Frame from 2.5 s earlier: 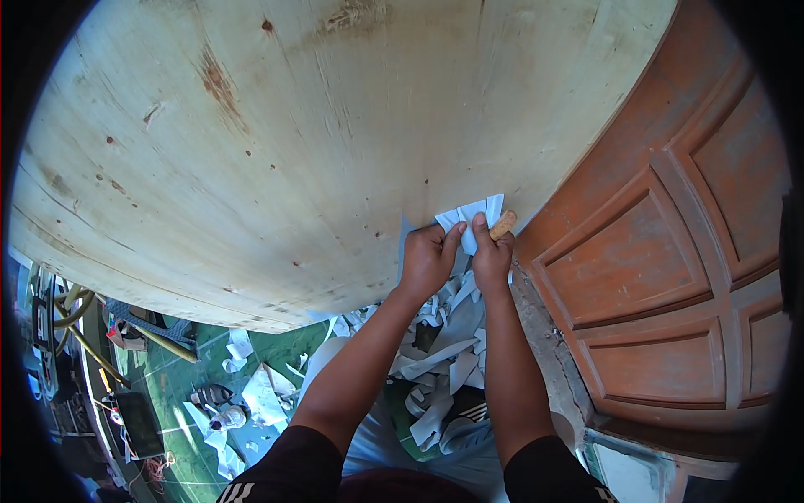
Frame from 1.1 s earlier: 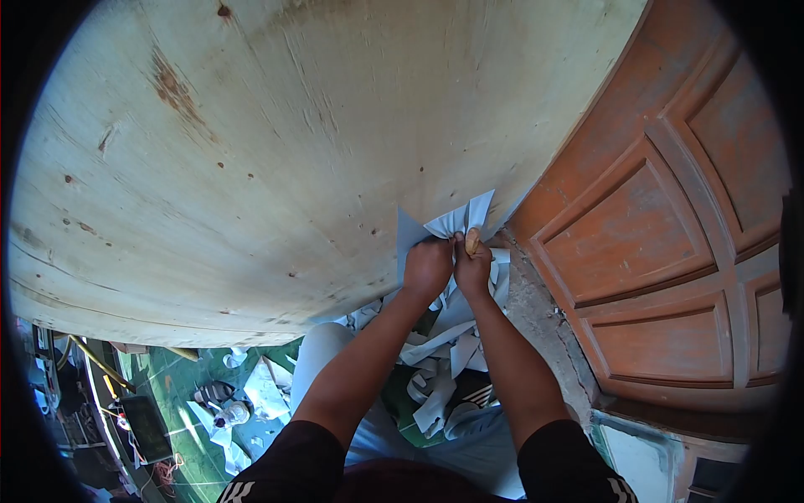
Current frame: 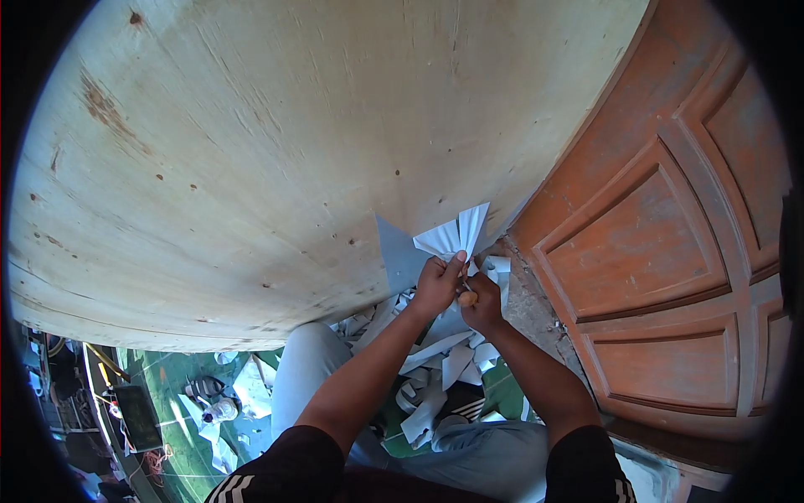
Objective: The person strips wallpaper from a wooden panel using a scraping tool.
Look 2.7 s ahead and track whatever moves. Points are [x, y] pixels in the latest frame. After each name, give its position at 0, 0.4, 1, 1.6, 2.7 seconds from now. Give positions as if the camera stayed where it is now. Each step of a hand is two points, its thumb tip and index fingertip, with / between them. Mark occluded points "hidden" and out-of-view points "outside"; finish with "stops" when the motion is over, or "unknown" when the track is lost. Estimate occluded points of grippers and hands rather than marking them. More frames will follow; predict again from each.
wooden-handled scraper: [466, 296] [473, 263] [467, 283] [480, 311] hidden
wide pleated wallpaper strip: [452, 238] [450, 246] [457, 251] [464, 256] [504, 376]
left hand: [462, 254]/[469, 270] [463, 281]/[465, 285] [467, 311]/[467, 289] [473, 265]/[477, 264] [502, 415]/[490, 418]
right hand: [458, 290]/[462, 284] [450, 272]/[469, 252] [472, 285]/[472, 272] [482, 313]/[481, 304] [511, 440]/[516, 444]

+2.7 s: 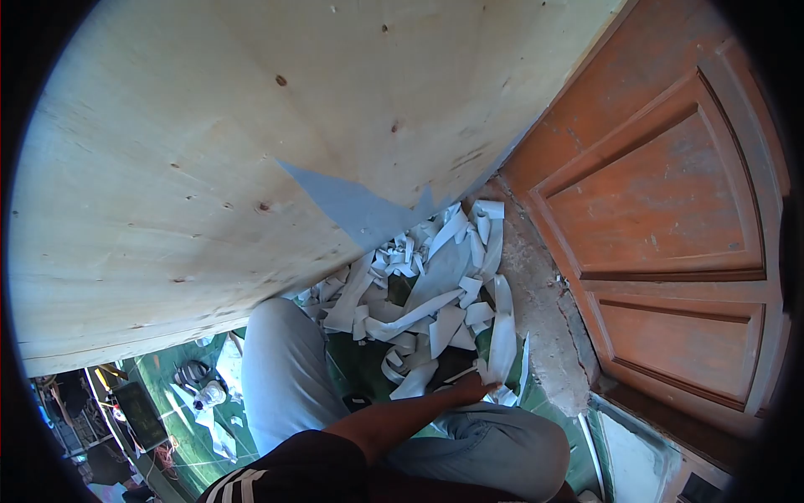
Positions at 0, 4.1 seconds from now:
right hand: [509, 405]/[515, 408] [372, 116]/[377, 144]

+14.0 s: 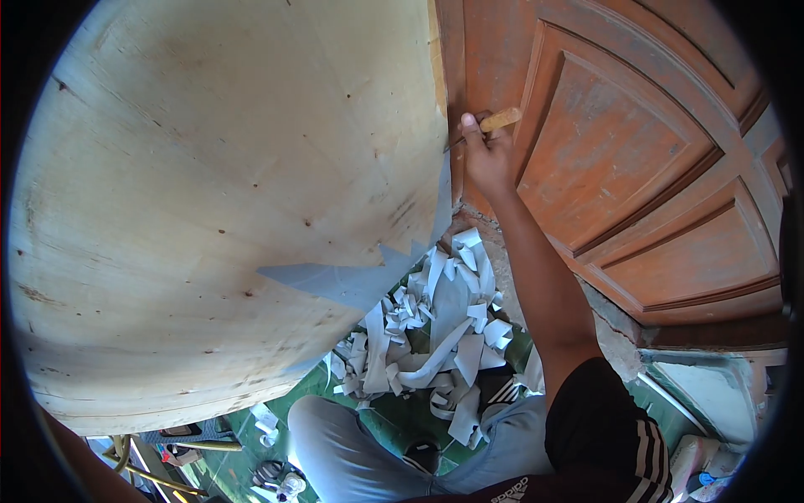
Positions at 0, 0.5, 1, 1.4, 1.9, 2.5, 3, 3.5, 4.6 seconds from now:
wooden-handled scraper: hidden hidden [476, 146] [471, 143] [462, 145] [468, 149] [459, 152] [463, 148] [465, 157]

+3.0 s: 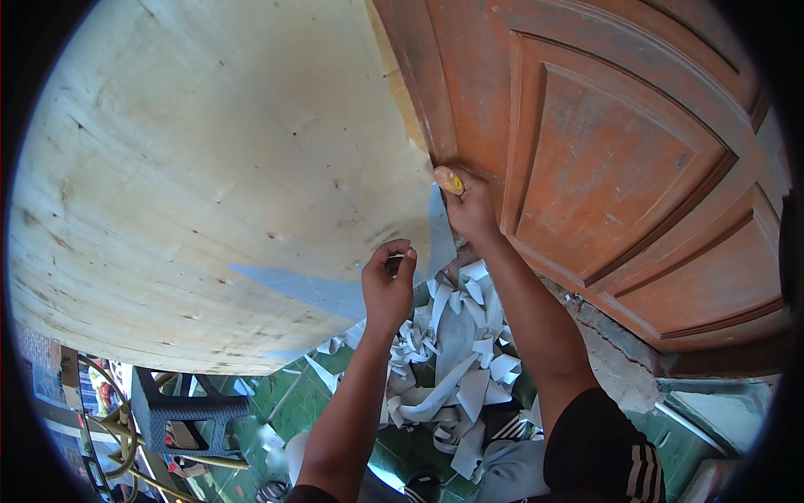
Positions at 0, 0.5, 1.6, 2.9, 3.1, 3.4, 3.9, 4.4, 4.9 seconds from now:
wooden-handled scraper: [450, 182] [454, 178] [454, 187] [460, 197] [461, 205] [452, 212] [460, 209] [464, 189] [458, 183]
narrow grey wallpaper strip: [438, 226] [438, 226] [438, 226] [426, 209] [431, 224] [434, 240] [434, 240] [431, 230] [427, 232]
left hand: [412, 252]/[409, 246] [429, 238]/[425, 229] [427, 166]/[426, 166] [417, 224]/[414, 215] [426, 212]/[425, 208] [426, 216]/[428, 214] [394, 223]/[396, 220] [411, 322]/[420, 306] [423, 339]/[418, 321]
right hand: [446, 185]/[440, 173] [445, 184]/[448, 174] [435, 193]/[436, 186] [439, 196]/[434, 195] [439, 208]/[431, 205] [427, 218]/[430, 219] [433, 221]/[429, 218] [428, 193]/[428, 194] [429, 188]/[426, 195]

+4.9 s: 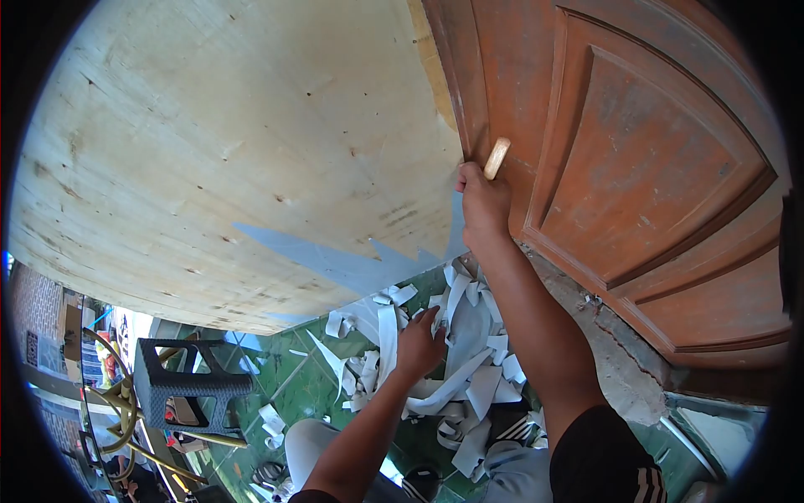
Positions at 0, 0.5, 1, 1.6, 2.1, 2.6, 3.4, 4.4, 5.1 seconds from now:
wooden-handled scraper: [494, 165] [497, 182] [537, 182] [517, 155] [510, 155] [515, 152] [503, 165] [507, 174] [546, 170]
narrow grey wallpaper strip: [457, 214] [465, 225] [464, 208] [468, 210] [471, 215] [470, 222] [466, 219] [465, 221] [471, 204]
left hand: [440, 329]/[437, 309] [463, 183]/[470, 186] [476, 213]/[479, 217] [484, 221]/[488, 229] [483, 229]/[462, 214] [454, 193]/[461, 197] [458, 204]/[463, 204] [455, 195]/[463, 197] [464, 184]/[468, 192]
right hand: [463, 167]/[459, 174] [473, 188]/[469, 195] [517, 167]/[514, 185] [497, 150]/[497, 157] [492, 151]/[492, 156] [496, 149]/[498, 152] [485, 161]/[489, 166] [485, 166]/[486, 175] [528, 158]/[525, 162]

